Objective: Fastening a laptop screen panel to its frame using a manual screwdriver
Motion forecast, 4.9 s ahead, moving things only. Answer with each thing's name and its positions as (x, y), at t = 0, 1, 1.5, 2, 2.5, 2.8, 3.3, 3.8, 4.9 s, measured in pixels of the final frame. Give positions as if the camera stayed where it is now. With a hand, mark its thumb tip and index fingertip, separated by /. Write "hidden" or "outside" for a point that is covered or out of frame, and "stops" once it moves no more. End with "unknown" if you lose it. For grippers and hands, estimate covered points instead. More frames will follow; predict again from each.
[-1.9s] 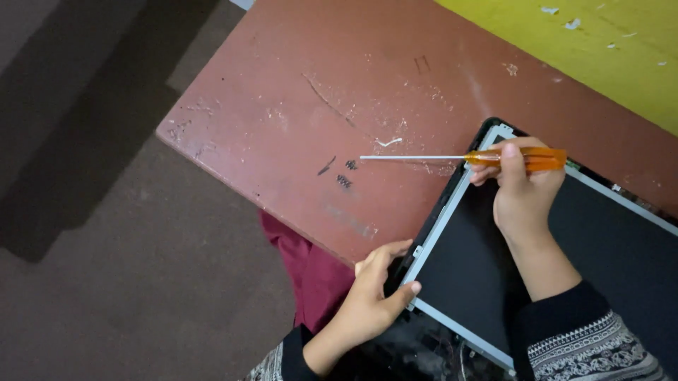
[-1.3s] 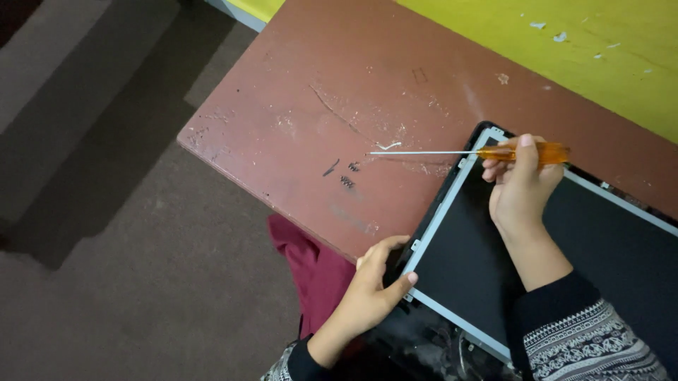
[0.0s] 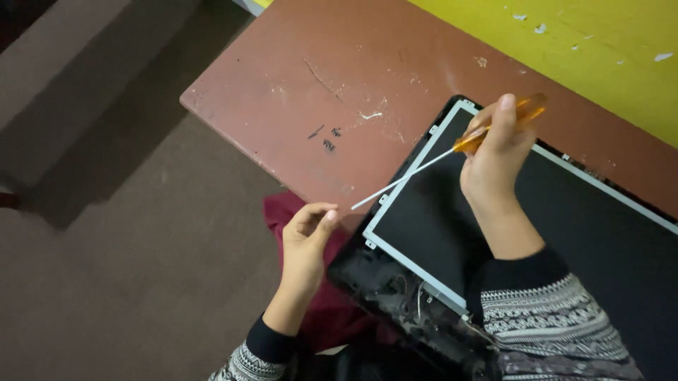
orange-handled screwdriver: (459, 147) (519, 200) (494, 213) (498, 213) (467, 227) (455, 215) (405, 193) (406, 202) (425, 247)
tiny black screw: (352, 208) (370, 227) (358, 236) (364, 241) (367, 244) (368, 244) hidden hidden hidden
left hand: (335, 211)/(335, 205) (355, 235)/(353, 226) (358, 237)/(354, 222) (370, 244)/(362, 226) (323, 230)/(333, 209) (321, 231)/(331, 209) (348, 236)/(351, 218) (362, 238)/(375, 239) (414, 276)/(394, 235)
right hand: (510, 92)/(483, 121) (432, 210)/(417, 218) (413, 222)/(400, 229) (412, 222)/(403, 232) (386, 238)/(395, 243) (380, 233)/(390, 240) (374, 229)/(373, 235) (366, 228)/(373, 238) (438, 209)/(441, 231)

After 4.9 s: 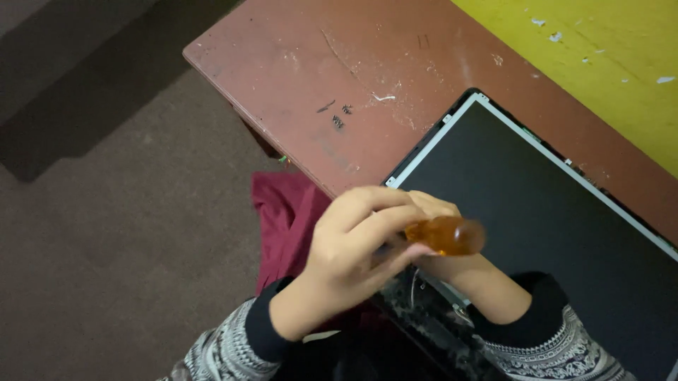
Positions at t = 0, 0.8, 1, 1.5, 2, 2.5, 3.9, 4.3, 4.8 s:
orange-handled screwdriver: (434, 233) (414, 193) (422, 220) (424, 228) (419, 231) (420, 212) (515, 158) (579, 150) (566, 157)
left hand: (436, 255)/(419, 212) (389, 205)/(404, 216) (412, 249)/(415, 209) (401, 212)/(426, 205) (403, 223)/(422, 243) (397, 214)/(423, 232) (336, 110)/(348, 109) (336, 106)/(345, 109) (357, 176)/(356, 163)
right hand: (443, 199)/(443, 222) (446, 212)/(400, 198) (390, 247)/(446, 216) (456, 224)/(431, 212) (476, 240)/(438, 215) (452, 248)/(432, 186) (484, 160)/(468, 169) (638, 156)/(589, 133) (570, 165)/(571, 137)

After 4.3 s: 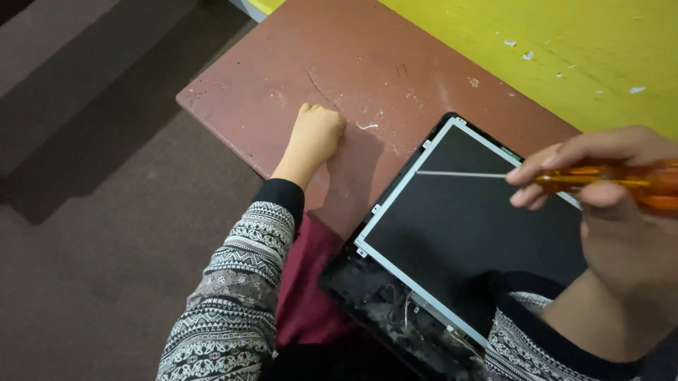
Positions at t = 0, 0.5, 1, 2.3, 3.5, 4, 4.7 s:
orange-handled screwdriver: (542, 178) (521, 192) (513, 204) (436, 122) (440, 150) (436, 180) (424, 185)
left hand: (327, 134)/(335, 136) (344, 207)/(343, 194) (340, 215)/(334, 205) (361, 221)/(357, 210) (380, 238)/(375, 203) (388, 219)/(381, 204) (388, 218)/(384, 204)
right hand: (591, 185)/(552, 160) (523, 201)/(527, 171) (531, 212)/(522, 180) (381, 186)/(377, 192) (398, 191)/(399, 195) (382, 198)/(408, 208) (393, 206)/(403, 210)

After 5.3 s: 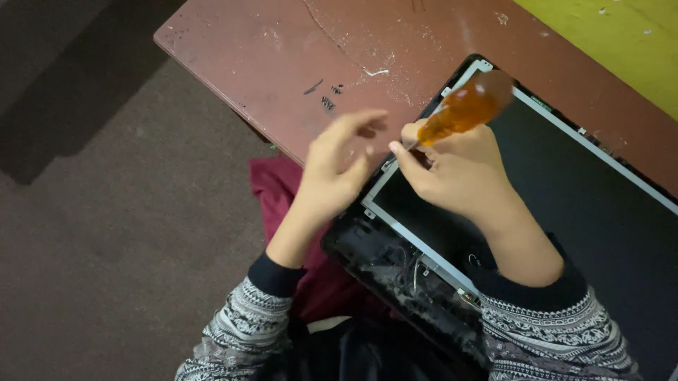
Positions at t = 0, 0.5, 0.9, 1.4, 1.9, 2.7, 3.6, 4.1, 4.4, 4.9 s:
orange-handled screwdriver: (440, 127) (434, 116) (456, 137) (443, 124) (428, 104) (429, 105) (441, 103) (448, 89) (443, 85) (461, 97)
left hand: (374, 152)/(389, 120) (426, 136)/(424, 112) (433, 123)/(461, 136) (418, 134)/(440, 145) (385, 121)/(419, 91) (399, 137)/(426, 113) (414, 125)/(434, 135) (412, 127)/(430, 102) (420, 116)/(428, 135) (417, 132)/(435, 98)
right hand: (397, 145)/(417, 158) (416, 155)/(426, 155) (466, 137)/(469, 90) (436, 142)/(502, 99) (408, 106)/(452, 69) (420, 94)/(446, 103) (408, 97)/(462, 68) (414, 99)/(468, 37) (437, 98)/(447, 43) (431, 71)/(482, 55)

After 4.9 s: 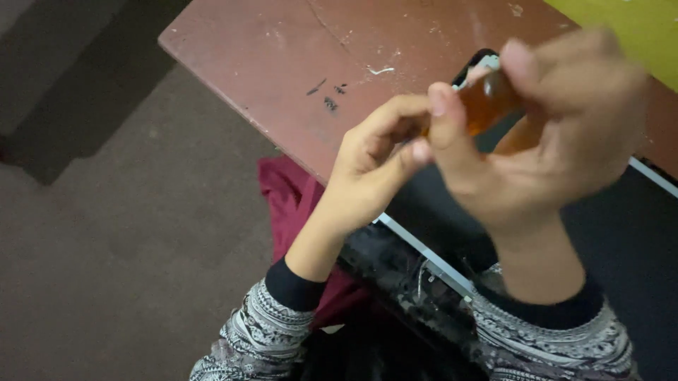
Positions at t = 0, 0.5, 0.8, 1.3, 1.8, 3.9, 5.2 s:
orange-handled screwdriver: (471, 111) (429, 153) (484, 135) (484, 115) (458, 90) (462, 81) (500, 92)
laptop with exposed screen panel: (588, 233) (588, 233) (588, 233) (588, 233) (588, 233) (526, 260) (571, 249)
left hand: (424, 147)/(444, 109) (412, 140)/(444, 146) (444, 153)/(469, 136) (463, 156)/(465, 121) (378, 128)/(400, 125) (383, 335)/(367, 328) (334, 199)/(336, 204)
right hand: (438, 85)/(494, 69) (451, 135)/(424, 115) (476, 127)/(507, 79) (450, 110)/(519, 92) (423, 88)/(466, 80) (557, 46)/(565, 24) (422, 142)/(429, 143)

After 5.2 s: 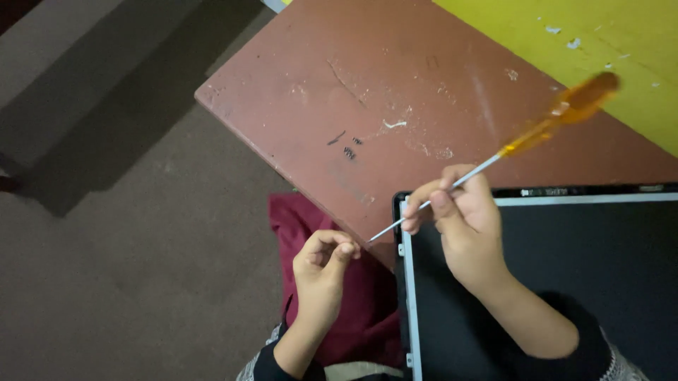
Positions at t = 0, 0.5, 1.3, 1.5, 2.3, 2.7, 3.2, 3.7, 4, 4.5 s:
orange-handled screwdriver: (505, 151) (515, 212) (531, 215) (521, 205) (541, 209) (511, 206) (498, 202) (495, 219) (461, 199) (491, 225)
tiny black screw: hidden (371, 252) (367, 261) (370, 259) (408, 241) (409, 244) (408, 243) hidden hidden hidden
left hand: (350, 241)/(351, 245) (381, 256)/(364, 260) (379, 257)/(359, 268) (382, 255)/(362, 263) (394, 271)/(371, 246) (423, 297)/(408, 263) (424, 298)/(410, 264) (419, 243)/(409, 236) (396, 231)/(414, 232) (404, 233)/(413, 233)
right hand: (436, 193)/(442, 193) (431, 230)/(436, 232) (440, 239)/(446, 239) (434, 235)/(440, 234) (465, 221)/(471, 221) (450, 221)/(452, 225) (442, 221)/(443, 223) (410, 230)/(433, 231) (410, 229)/(411, 228) (407, 232)/(437, 245)

